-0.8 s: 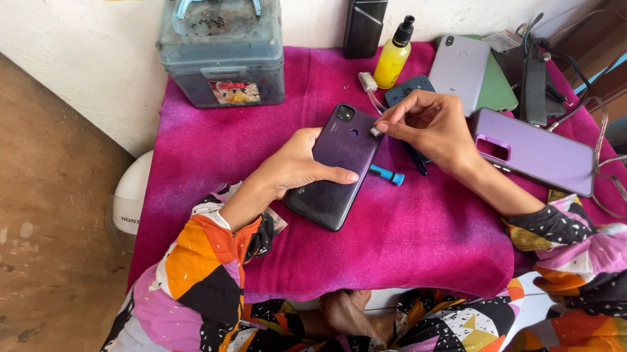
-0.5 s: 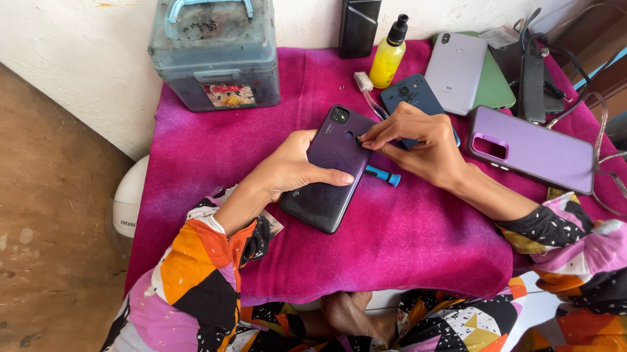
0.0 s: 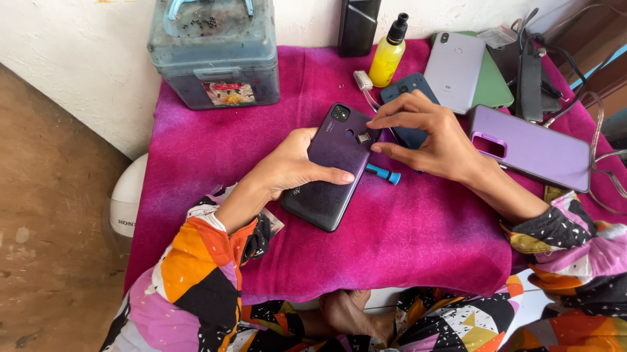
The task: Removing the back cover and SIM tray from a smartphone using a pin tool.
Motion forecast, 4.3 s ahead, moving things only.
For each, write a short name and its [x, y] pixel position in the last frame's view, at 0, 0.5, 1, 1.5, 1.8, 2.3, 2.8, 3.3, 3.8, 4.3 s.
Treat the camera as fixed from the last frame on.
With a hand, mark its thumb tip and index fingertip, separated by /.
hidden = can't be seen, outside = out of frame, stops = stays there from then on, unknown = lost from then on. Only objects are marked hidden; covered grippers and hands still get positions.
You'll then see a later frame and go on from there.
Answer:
dark purple smartphone: [330, 166] [332, 167] [334, 167] [330, 166] [330, 166] [332, 166] [334, 160] [339, 173] [350, 180] [347, 175]
small metal SIM tray piece: [363, 137] [367, 146] [371, 142] [411, 106] [408, 97] [396, 94] stops
left hand: [356, 181]/[349, 152] [355, 181]/[347, 154] [351, 178]/[349, 156] [349, 178]/[350, 154] [348, 178]/[349, 155] [351, 178]/[351, 153] [357, 172]/[349, 142] [355, 142]/[355, 149] [366, 154]/[370, 160] [355, 149]/[363, 151]
right hand: [371, 147]/[370, 128] [379, 151]/[368, 146] [389, 143]/[376, 139] [423, 110]/[417, 108] [414, 96]/[417, 97] [406, 90]/[401, 91] [392, 108]/[389, 99] [381, 137]/[375, 120] [374, 119]/[367, 120] [409, 117]/[412, 84]

